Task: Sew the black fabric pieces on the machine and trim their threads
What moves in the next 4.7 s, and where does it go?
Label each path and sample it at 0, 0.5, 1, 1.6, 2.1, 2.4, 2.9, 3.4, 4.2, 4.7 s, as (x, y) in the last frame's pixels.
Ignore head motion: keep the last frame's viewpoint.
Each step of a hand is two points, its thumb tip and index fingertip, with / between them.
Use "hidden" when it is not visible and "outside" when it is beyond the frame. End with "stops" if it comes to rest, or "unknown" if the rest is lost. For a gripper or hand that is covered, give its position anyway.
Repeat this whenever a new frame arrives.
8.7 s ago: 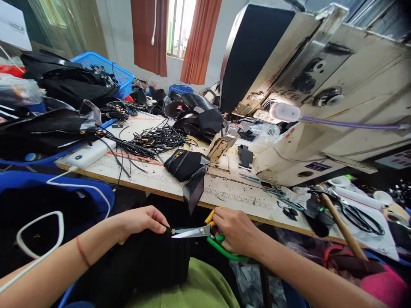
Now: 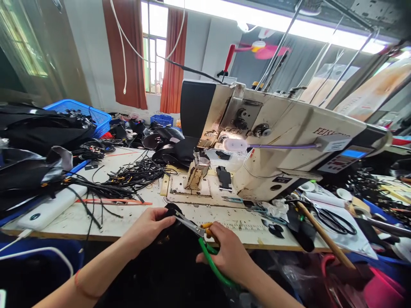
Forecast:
scissors with green and yellow handles: (202, 232) (202, 236) (209, 241) (206, 250) (206, 252) (205, 252) (205, 213) (213, 240) (222, 267) (224, 275)
black fabric piece with zipper and gold trim: (170, 242) (172, 244) (176, 246) (176, 250) (176, 251) (178, 253) (168, 249) (176, 276) outside outside
left hand: (180, 217)/(178, 224) (183, 218)/(179, 228) (183, 221)/(179, 229) (179, 235)/(175, 226) (180, 237)/(177, 221) (180, 236)/(177, 221) (171, 229)/(172, 211) (178, 260)/(172, 250) (179, 283)/(177, 270) (182, 288)/(178, 275)
right hand: (196, 251)/(209, 241) (195, 251)/(211, 246) (202, 249)/(217, 256) (207, 259)/(214, 255) (203, 272)/(218, 265) (202, 267)/(219, 274) (185, 237)/(196, 223) (199, 257)/(200, 256) (229, 272)/(229, 262) (236, 278)/(232, 278)

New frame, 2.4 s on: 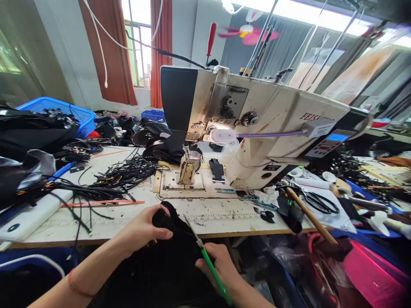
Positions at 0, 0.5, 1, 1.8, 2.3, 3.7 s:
scissors with green and yellow handles: (200, 244) (199, 208) (203, 232) (212, 256) (216, 263) (221, 219)
black fabric piece with zipper and gold trim: (172, 248) (161, 249) (170, 270) (169, 301) (172, 300) (168, 300)
left hand: (171, 232)/(168, 217) (159, 227)/(162, 208) (170, 256)/(165, 247) (172, 279)/(171, 265) (175, 283)/(172, 270) (169, 283)/(166, 269)
right hand: (195, 259)/(213, 264) (175, 233)/(186, 218) (190, 252)/(193, 249) (222, 261)/(223, 251) (230, 266)/(226, 266) (224, 229)/(230, 225)

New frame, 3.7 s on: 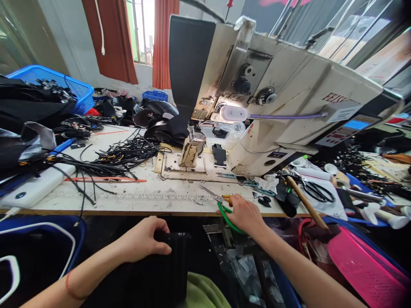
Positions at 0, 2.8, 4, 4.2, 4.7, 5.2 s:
scissors with green and yellow handles: (220, 199) (210, 193) stops
black fabric piece with zipper and gold trim: (168, 264) (108, 253) (101, 240) (109, 239) (126, 237) (138, 236)
right hand: (222, 209)/(228, 206) (128, 228)/(129, 216) (139, 211)/(142, 212) (144, 202)/(142, 203) (145, 206)/(147, 208) (152, 232)/(146, 226)

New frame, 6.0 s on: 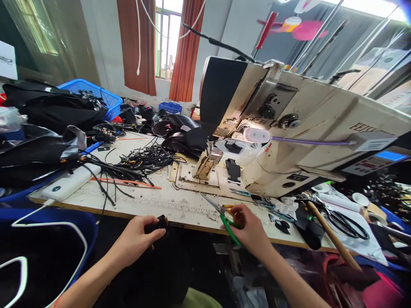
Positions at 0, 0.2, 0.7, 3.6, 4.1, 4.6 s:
scissors with green and yellow handles: (222, 210) (195, 250) (189, 250) hidden hidden hidden
right hand: (225, 223)/(229, 216) (195, 269)/(206, 259) (186, 271)/(198, 266) (159, 165)/(160, 153) (158, 152)/(156, 146) (163, 159)/(153, 143)

